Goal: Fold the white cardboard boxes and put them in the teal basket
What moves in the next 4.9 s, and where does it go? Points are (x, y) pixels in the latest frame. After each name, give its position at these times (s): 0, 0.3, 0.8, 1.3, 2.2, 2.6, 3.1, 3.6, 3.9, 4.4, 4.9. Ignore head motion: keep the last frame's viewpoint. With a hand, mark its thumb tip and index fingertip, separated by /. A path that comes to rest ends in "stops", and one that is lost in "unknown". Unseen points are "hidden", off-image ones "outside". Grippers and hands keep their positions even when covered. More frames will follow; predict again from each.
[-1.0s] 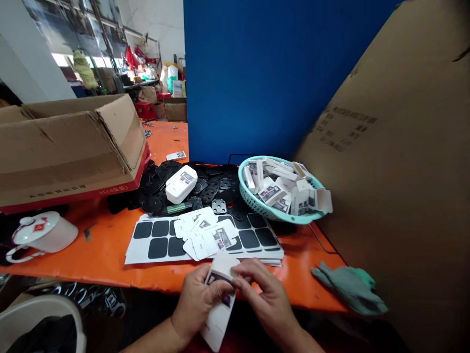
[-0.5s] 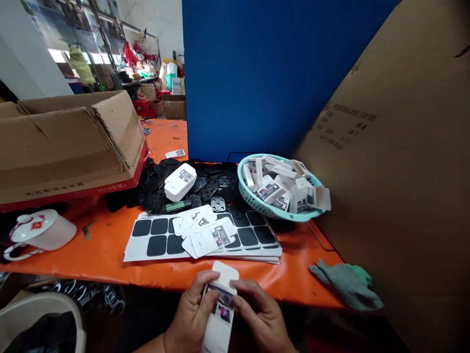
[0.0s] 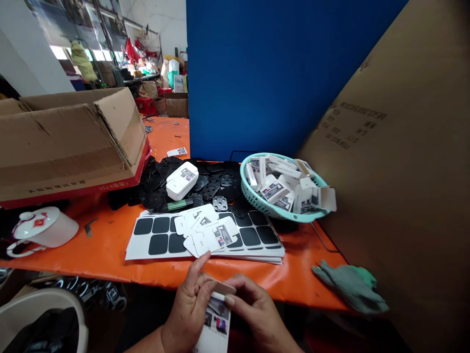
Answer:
white printed cardboard box: (215, 320) (214, 327) (211, 334) (217, 334) (283, 163) (278, 162) stops
white printed cardboard box: (217, 235) (217, 235) (217, 235) (217, 235) (219, 238) (218, 238) (221, 250) (221, 260) (226, 271) (229, 312) (225, 325)
left hand: (213, 280)/(218, 270) (217, 280)/(216, 290) (221, 290)/(209, 296) (213, 314)/(222, 324) (212, 255)/(212, 223) (211, 253)/(214, 224) (209, 247)/(216, 228) (211, 255)/(218, 238) (221, 274)/(220, 279) (229, 302)/(233, 305) (222, 297)/(221, 308)
right hand: (227, 299)/(225, 289) (225, 295)/(225, 299) (228, 315)/(218, 305) (230, 345)/(221, 327) (284, 169)/(288, 165) (227, 241)/(229, 224) (232, 248)/(237, 237) (227, 271)/(225, 258) (222, 278)/(223, 287) (242, 289)/(240, 282) (234, 300)/(232, 284)

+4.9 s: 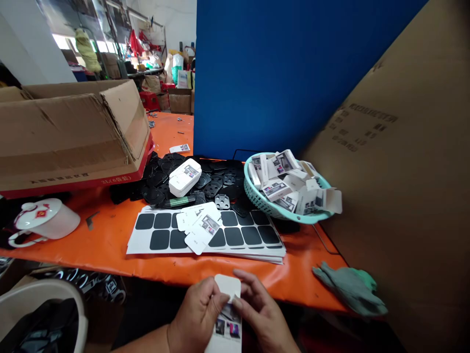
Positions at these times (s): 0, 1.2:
white printed cardboard box: (226, 323) (235, 304)
left hand: (224, 295)/(223, 305) (219, 293)/(222, 268)
right hand: (236, 299)/(233, 282) (254, 279)/(250, 270)

